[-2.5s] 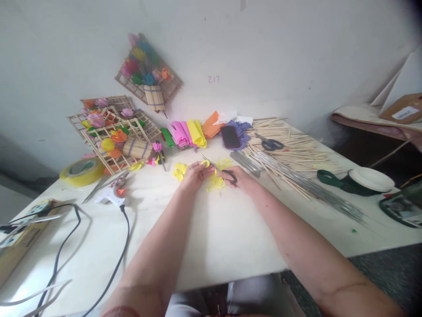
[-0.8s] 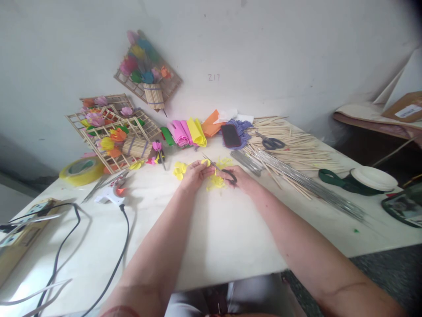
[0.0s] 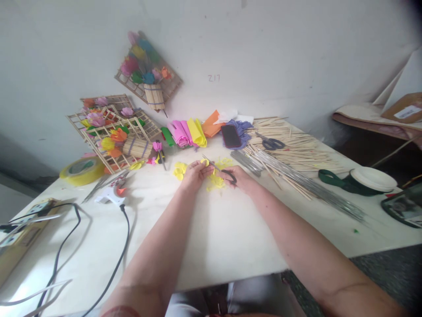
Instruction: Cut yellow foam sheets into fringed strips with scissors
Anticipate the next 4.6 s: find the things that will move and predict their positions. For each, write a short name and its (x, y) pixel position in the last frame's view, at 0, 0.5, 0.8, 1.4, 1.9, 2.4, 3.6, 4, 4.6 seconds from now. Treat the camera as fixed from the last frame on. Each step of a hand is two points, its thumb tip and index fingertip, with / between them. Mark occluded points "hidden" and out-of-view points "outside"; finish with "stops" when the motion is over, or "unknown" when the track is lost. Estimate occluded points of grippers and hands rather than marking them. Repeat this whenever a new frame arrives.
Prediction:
dark-handled scissors: (221, 171) (222, 170) (222, 171) (221, 170) (221, 171) (223, 170) (235, 164) (231, 160) (224, 160)
left hand: (207, 162)/(206, 164) (208, 163)/(207, 165) (208, 164)/(207, 165) (207, 163)/(206, 164) (208, 163)/(206, 165) (211, 165)/(208, 165) (191, 164)/(192, 166) (184, 168)/(189, 162) (218, 176)/(217, 171)
right hand: (218, 174)/(225, 179) (218, 175)/(225, 180) (219, 173)/(225, 180) (219, 173)/(226, 180) (216, 175)/(224, 180) (220, 173)/(224, 179) (227, 169)/(228, 163) (226, 169)/(226, 162) (224, 167)/(222, 160)

